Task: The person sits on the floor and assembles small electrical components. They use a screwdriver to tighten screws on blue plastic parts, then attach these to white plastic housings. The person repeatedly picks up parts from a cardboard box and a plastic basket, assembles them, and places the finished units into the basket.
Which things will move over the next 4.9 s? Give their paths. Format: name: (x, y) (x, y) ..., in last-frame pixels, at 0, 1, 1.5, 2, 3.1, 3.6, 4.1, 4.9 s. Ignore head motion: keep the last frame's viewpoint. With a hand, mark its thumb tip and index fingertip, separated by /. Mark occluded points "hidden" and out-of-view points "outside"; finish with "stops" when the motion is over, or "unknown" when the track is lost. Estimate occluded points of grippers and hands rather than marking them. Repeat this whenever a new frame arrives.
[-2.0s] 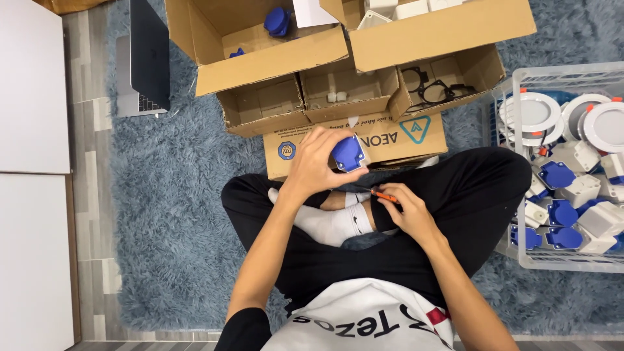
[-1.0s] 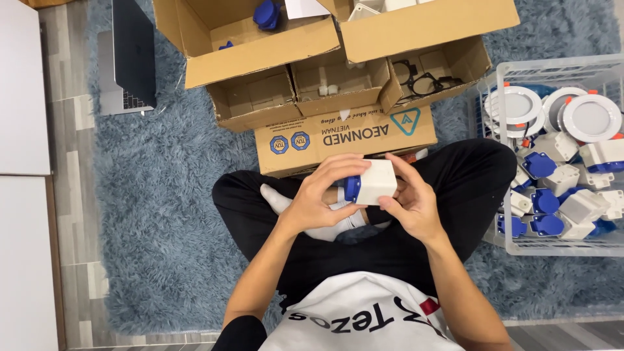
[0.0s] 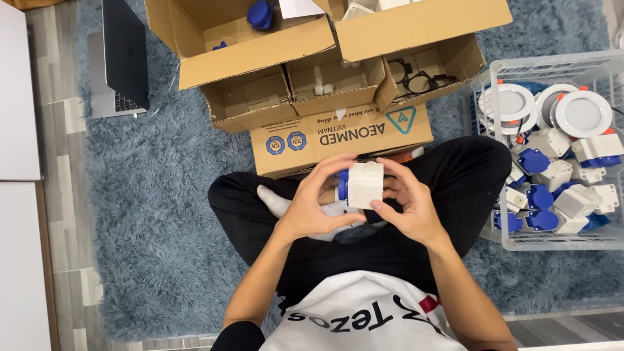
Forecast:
assembled blue and white socket: (361, 185) (357, 188) (357, 190) (360, 192) (361, 193) (360, 193) (356, 193) (380, 202)
left hand: (366, 218)/(355, 163) (360, 221)/(346, 157) (357, 214)/(351, 178) (358, 210)/(351, 170) (359, 218)/(358, 182) (359, 217)/(352, 167) (357, 219)/(348, 165) (362, 218)/(359, 174)
right hand: (371, 203)/(380, 159) (369, 211)/(377, 164) (378, 201)/(372, 162) (370, 213)/(373, 175) (388, 199)/(372, 167) (361, 214)/(371, 171) (355, 221)/(369, 175) (384, 219)/(395, 184)

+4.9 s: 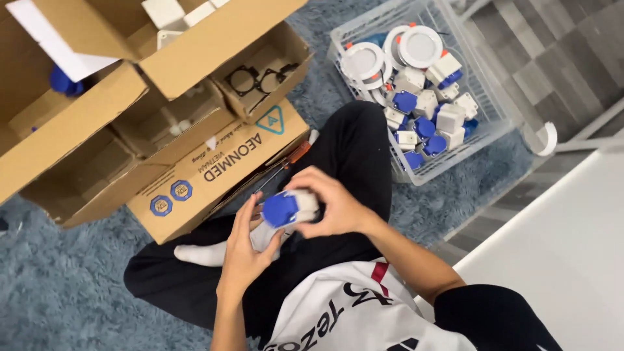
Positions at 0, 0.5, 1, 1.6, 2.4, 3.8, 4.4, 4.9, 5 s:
assembled blue and white socket: (290, 208) (434, 114) (400, 97) (372, 89) stops
blue socket cover with black core: (64, 82) (64, 82) (64, 82) (64, 82) (64, 82) (213, 149) (235, 176) (214, 169) (215, 169)
left hand: (280, 232)/(254, 194) (248, 235)/(239, 217) (249, 230)/(241, 220) (253, 233)/(242, 228) (278, 212)/(263, 205) (240, 230)/(226, 216) (239, 189)/(223, 164) (231, 182)/(201, 157) (230, 182)/(202, 156)
right hand: (295, 225)/(287, 189) (423, 127)/(446, 96) (400, 91)/(422, 88) (386, 89)/(399, 83) (7, 123)/outside (227, 168)/(194, 131) (233, 194)/(225, 157) (243, 99)/(244, 93) (248, 93)/(247, 82)

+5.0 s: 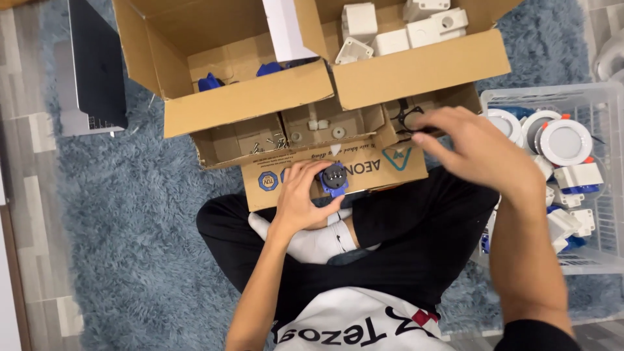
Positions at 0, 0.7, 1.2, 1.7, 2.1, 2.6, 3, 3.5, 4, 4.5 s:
black rubber gasket: hidden hidden (431, 125) (344, 175) (332, 181) stops
left hand: (342, 197)/(331, 165) (340, 198)/(333, 165) (340, 199)/(332, 165) (326, 193)/(325, 184) (317, 187)/(324, 187) (319, 184)/(327, 184) (317, 185)/(326, 186) (319, 184)/(325, 184) (321, 187)/(324, 186) (319, 188)/(323, 190)
right hand: (416, 140)/(412, 125) (407, 122)/(410, 110) (449, 125)/(446, 121) (358, 179)/(356, 167) (348, 185)/(341, 176) (345, 181)/(341, 181) (345, 181)/(342, 182) (343, 180)/(339, 177) (345, 182)/(342, 180) (347, 183)/(343, 184)

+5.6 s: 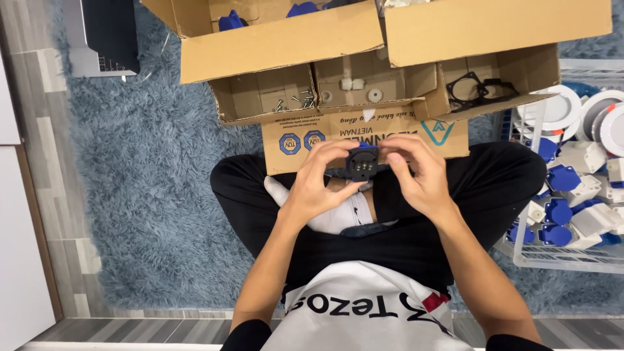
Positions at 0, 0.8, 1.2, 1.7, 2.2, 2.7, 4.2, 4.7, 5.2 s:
blue socket cover with black core: (363, 163) (351, 191) (333, 198) (329, 204) (327, 207) (316, 198) (359, 159) (355, 185) (357, 200)
black rubber gasket: (363, 164) (351, 193) (335, 198) (330, 203) (327, 206) hidden hidden hidden hidden
white plastic housing: hidden outside outside outside (465, 103) (371, 153) (357, 157) (354, 161) (354, 178)
left hand: (367, 178)/(351, 152) (360, 204)/(341, 181) (340, 212)/(326, 191) (341, 216)/(323, 202) (336, 224)/(320, 192) (331, 214)/(316, 176) (365, 184)/(360, 132) (364, 202)/(346, 138) (366, 214)/(349, 156)
right hand: (394, 151)/(386, 142) (416, 111)/(410, 108) outside outside (518, 119)/(527, 52) (368, 182)/(381, 127) (363, 174)/(363, 134) (357, 212)/(364, 136) (363, 211)/(366, 156)

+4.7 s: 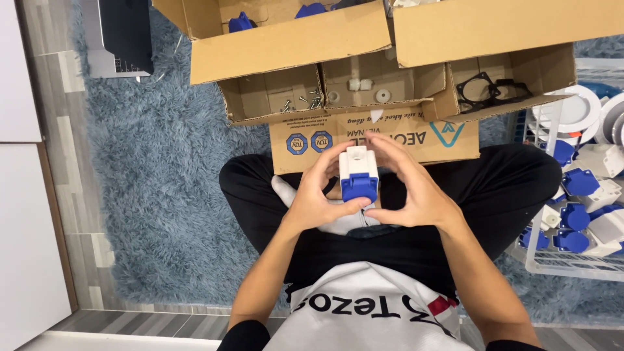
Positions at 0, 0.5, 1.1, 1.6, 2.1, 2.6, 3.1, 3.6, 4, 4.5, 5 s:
blue socket cover with black core: (359, 188) (360, 203) (335, 220) (326, 220) (317, 220) (309, 210) (312, 195) (319, 190) (331, 194) (342, 204) (369, 214)
white plastic housing: (358, 164) (358, 181) (332, 194) (319, 196) (315, 195) (315, 186) (320, 173) (325, 169) (332, 170) (343, 179) (364, 191)
small white round plug: hidden hidden hidden hidden hidden (356, 76) (367, 142) (370, 176) (361, 178) (369, 184) hidden
left hand: (368, 205)/(351, 140) (369, 218)/(352, 159) (347, 230)/(325, 176) (338, 231)/(301, 184) (327, 230)/(300, 180) (316, 220)/(304, 171) (318, 210)/(300, 161) (321, 202)/(304, 154) (333, 204)/(311, 150) (346, 219)/(324, 159) (371, 227)/(343, 177)
right hand: (361, 215)/(368, 139) (366, 214)/(370, 159) (380, 135)/(361, 113) (348, 84)/(373, 103) (352, 96)/(347, 86) (363, 81)/(356, 84) (365, 158)/(367, 140) (371, 184)/(371, 169) (362, 182)/(362, 175) (366, 188)/(369, 183) (397, 174)/(379, 182)

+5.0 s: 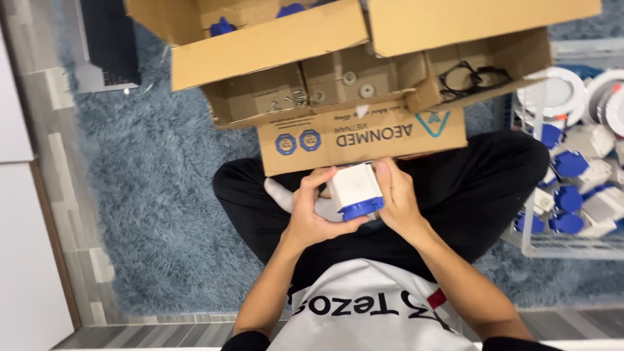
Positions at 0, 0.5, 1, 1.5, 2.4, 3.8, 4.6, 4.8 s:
orange-handled screwdriver: hidden hidden hidden hidden (394, 162) (400, 119) (380, 98) (399, 117)
blue socket cover with black core: (361, 208) (361, 196) (341, 148) (333, 144) stops
white plastic housing: (355, 185) (351, 175) (330, 147) stops
small metal screw: hidden hidden hidden hidden hidden (310, 114) (277, 87) (288, 101)
left hand: (364, 220)/(333, 172) (361, 207)/(333, 158) (344, 151)/(320, 130) (331, 168)/(310, 156) (362, 171)/(369, 171) (259, 181)/(249, 168) (261, 182)/(249, 168) (255, 185)/(245, 174)
right hand: (386, 166)/(369, 176) (378, 177)/(383, 194) (403, 167)/(414, 158) (399, 168)/(411, 157) (405, 183)/(415, 175) (416, 122)/(417, 99) (402, 102)/(424, 81) (429, 132)/(460, 114)

